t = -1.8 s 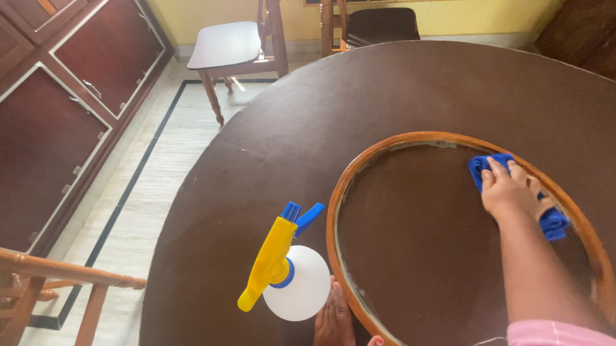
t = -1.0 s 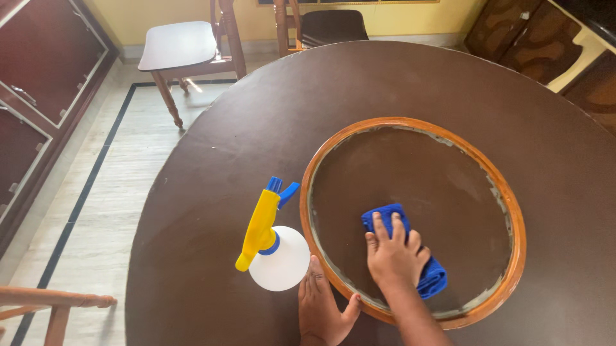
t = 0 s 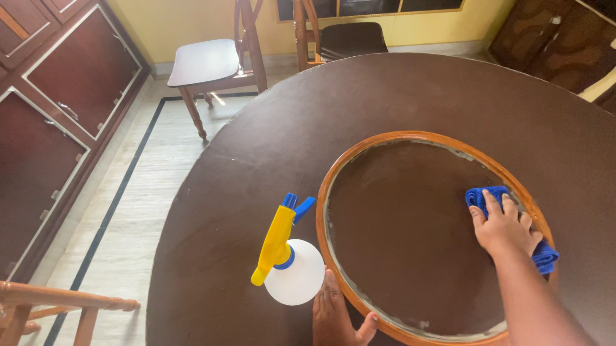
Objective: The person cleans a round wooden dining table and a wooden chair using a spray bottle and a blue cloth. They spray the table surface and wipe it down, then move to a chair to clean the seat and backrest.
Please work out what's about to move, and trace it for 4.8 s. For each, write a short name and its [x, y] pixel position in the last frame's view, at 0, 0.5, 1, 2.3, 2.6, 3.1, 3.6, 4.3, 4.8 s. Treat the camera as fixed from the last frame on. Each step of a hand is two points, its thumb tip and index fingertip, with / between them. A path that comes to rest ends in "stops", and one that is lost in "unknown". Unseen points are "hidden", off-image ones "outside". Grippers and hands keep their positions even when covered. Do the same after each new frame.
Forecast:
white spray bottle with yellow and blue trigger head: [287, 260] [287, 260] [287, 260] [279, 244] [294, 254] [289, 296] [268, 270] [276, 225] [272, 241]
blue cloth: [510, 229] [462, 285] [512, 325] outside outside outside outside outside [462, 300]
left hand: [372, 313]/[326, 273] [364, 299]/[326, 267] [364, 299]/[325, 266] [299, 221]/[295, 165] [328, 226]/[340, 196] [333, 266]/[339, 257] [308, 234]/[311, 218] [290, 250]/[264, 224] [346, 301]/[315, 271]
right hand: [473, 208]/[488, 191] [422, 274]/[430, 249] [572, 310]/[518, 283] outside outside outside outside outside [460, 324]/[451, 286]

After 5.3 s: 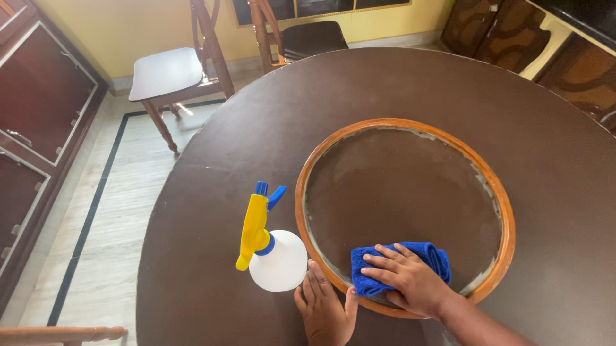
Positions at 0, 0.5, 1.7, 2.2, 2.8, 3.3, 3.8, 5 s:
blue cloth: [400, 267] [341, 201] [473, 171] [456, 206] [342, 233] [417, 286] [510, 209] [349, 227]
right hand: [386, 295]/[363, 270] [330, 226]/[309, 209] [444, 165]/[462, 149] [426, 195]/[444, 176] [320, 243]/[315, 217] [416, 309]/[391, 299] [502, 223]/[484, 226] [333, 243]/[317, 231]

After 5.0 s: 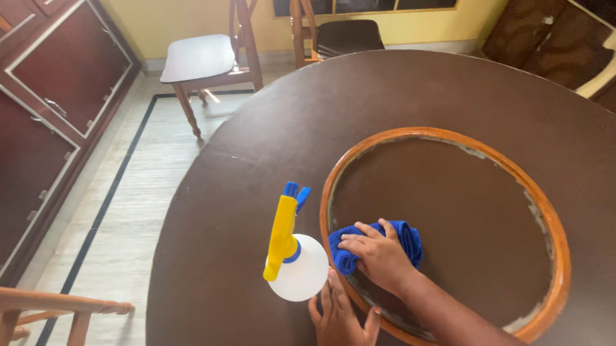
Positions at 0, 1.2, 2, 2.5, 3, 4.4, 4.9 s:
blue cloth: [376, 247] [506, 203] [460, 338] [559, 331] outside [543, 193] [399, 161]
right hand: [356, 261]/[341, 245] [496, 189]/[513, 182] outside/[432, 316] [562, 317]/[576, 311] outside [509, 174]/[521, 149] [379, 158]/[366, 138]

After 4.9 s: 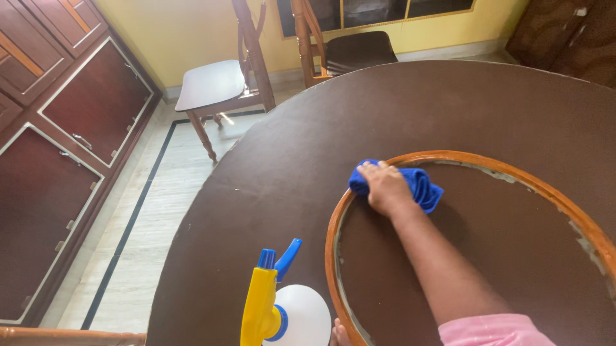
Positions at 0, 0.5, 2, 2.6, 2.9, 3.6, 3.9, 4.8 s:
white spray bottle with yellow and blue trigger head: [282, 315] [282, 315] [282, 315] [282, 315] [282, 315] [283, 298] [288, 281] outside
blue cloth: [398, 187] [352, 222] [553, 249] outside outside outside outside outside
right hand: [375, 185]/[361, 165] [331, 233]/[311, 221] [558, 237]/[573, 240] outside outside outside outside outside

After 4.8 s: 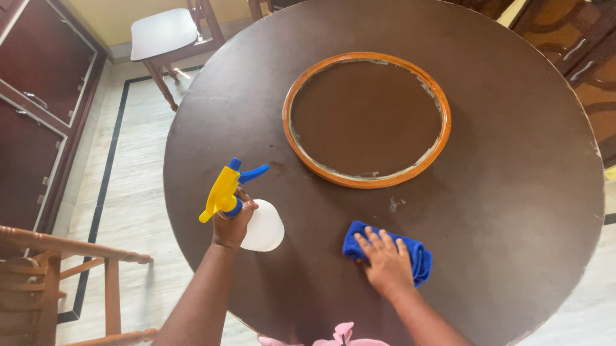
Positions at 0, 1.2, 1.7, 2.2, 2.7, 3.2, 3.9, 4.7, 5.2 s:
white spray bottle with yellow and blue trigger head: [241, 211] [200, 237] [190, 234] [188, 229] [181, 226] [175, 213] [170, 191] [180, 189] [203, 160]
blue cloth: [388, 253] [389, 265] [280, 300] [395, 325] [390, 322] [298, 297] [331, 225] [295, 184] [364, 242]
left hand: [250, 205]/[245, 196] [233, 238]/[227, 226] [224, 237]/[216, 223] [219, 235]/[212, 223] [214, 231]/[208, 217] [206, 226]/[201, 204] [201, 207]/[195, 188] [208, 206]/[201, 185] [227, 177]/[222, 160]
right hand: [360, 261]/[358, 233] [362, 252]/[376, 232] [255, 296]/[259, 268] [372, 301]/[393, 285] [371, 293]/[394, 280] [274, 287]/[286, 260] [312, 209]/[328, 193] [274, 183]/[280, 161] [346, 233]/[356, 212]

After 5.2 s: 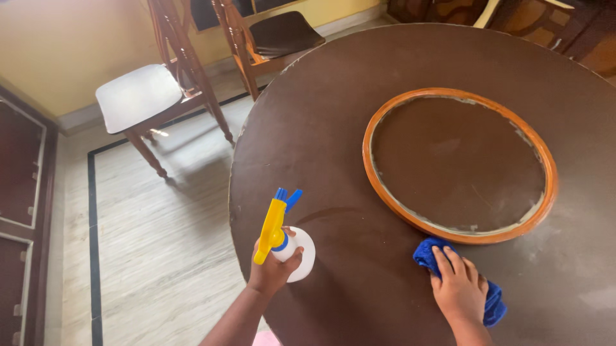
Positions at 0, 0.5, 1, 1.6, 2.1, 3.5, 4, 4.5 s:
white spray bottle with yellow and blue trigger head: [283, 245] [305, 213] [330, 176] [369, 144] [364, 142] [361, 137] [353, 142] [362, 154]
blue cloth: [460, 282] [544, 293] [515, 213] [454, 186] [456, 164] [474, 134] [501, 165] [435, 187]
left hand: [300, 252]/[289, 234] [320, 219]/[312, 202] [344, 183]/[334, 168] [382, 152]/[373, 138] [377, 151]/[370, 138] [373, 147]/[369, 132] [366, 152]/[361, 136] [375, 163]/[367, 147]
right hand: [433, 275]/[437, 249] [539, 272]/[555, 271] [500, 196]/[521, 186] [428, 176]/[440, 163] [432, 156]/[446, 143] [454, 124]/[468, 115] [478, 155]/[495, 144] [411, 183]/[421, 167]

